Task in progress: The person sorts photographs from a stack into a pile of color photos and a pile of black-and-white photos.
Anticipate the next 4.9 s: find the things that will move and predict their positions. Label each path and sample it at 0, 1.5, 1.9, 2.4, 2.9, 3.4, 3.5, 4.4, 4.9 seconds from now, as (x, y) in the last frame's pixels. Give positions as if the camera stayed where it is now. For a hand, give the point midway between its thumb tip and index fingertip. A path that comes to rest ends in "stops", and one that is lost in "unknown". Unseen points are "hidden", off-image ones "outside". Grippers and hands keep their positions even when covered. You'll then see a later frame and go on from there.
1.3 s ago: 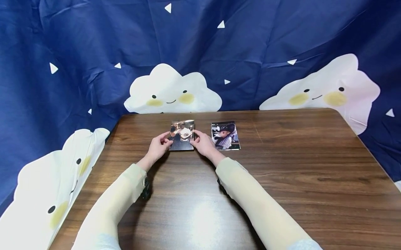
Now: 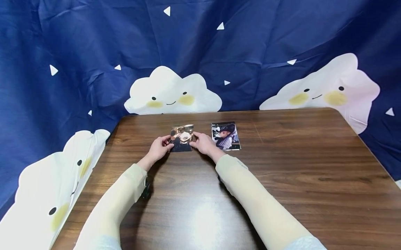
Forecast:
left hand: (177, 141) (215, 135) (219, 137) (219, 139) (219, 139) (219, 139) (219, 139) (220, 137) (220, 136)
right hand: (196, 137) (241, 134) (241, 134) (240, 135) (240, 137) (239, 136) (239, 136) (239, 133) (240, 133)

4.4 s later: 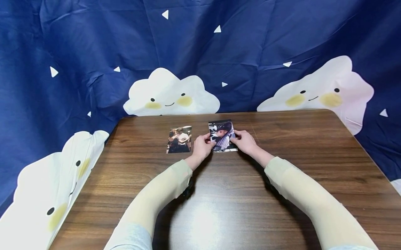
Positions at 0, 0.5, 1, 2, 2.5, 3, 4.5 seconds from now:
color photo of a person in a cap and purple striped top: (222, 135) (223, 134) (223, 134) (204, 130) (184, 134) (179, 138) (180, 139)
left hand: (217, 138) (218, 136) (217, 136) (197, 133) (179, 137) (173, 141) (174, 141)
right hand: (237, 134) (237, 134) (238, 134) (221, 130) (200, 134) (193, 138) (195, 138)

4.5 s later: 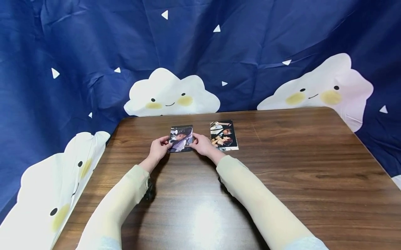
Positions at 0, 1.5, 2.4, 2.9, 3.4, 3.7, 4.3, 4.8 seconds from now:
color photo of two people on a dark background: (224, 135) (224, 135) (222, 134) (223, 133) (223, 132) (223, 132) (220, 129) (206, 128)
left hand: (174, 140) (216, 138) (218, 139) (218, 138) (218, 137) (217, 136) (214, 134) (200, 132)
right hand: (195, 138) (242, 134) (239, 133) (238, 132) (238, 132) (238, 131) (236, 128) (222, 126)

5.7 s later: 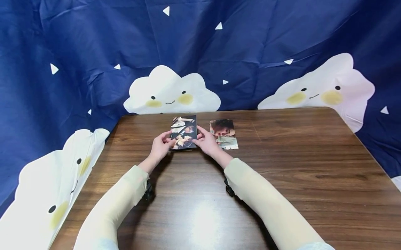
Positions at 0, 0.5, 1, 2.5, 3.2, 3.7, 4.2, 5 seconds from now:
left hand: (178, 136) (174, 138) (174, 138) (206, 129) (217, 135) stops
right hand: (199, 133) (195, 135) (195, 136) (238, 122) (239, 129) (240, 130) (237, 129) (238, 127)

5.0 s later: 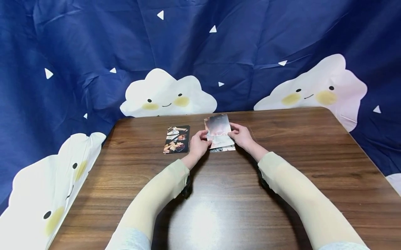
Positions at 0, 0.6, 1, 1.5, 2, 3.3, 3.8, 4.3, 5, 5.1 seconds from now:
color close-up portrait photo: (219, 132) (207, 130) (198, 130) (187, 134) (176, 136) stops
left hand: (215, 136) (202, 133) (192, 134) (181, 138) (171, 140) (172, 142) (175, 144) (175, 144) (191, 136) (197, 137)
right hand: (234, 128) (224, 128) (215, 129) (204, 133) (192, 135) (192, 137) (192, 136) (193, 136) (218, 128) (224, 129)

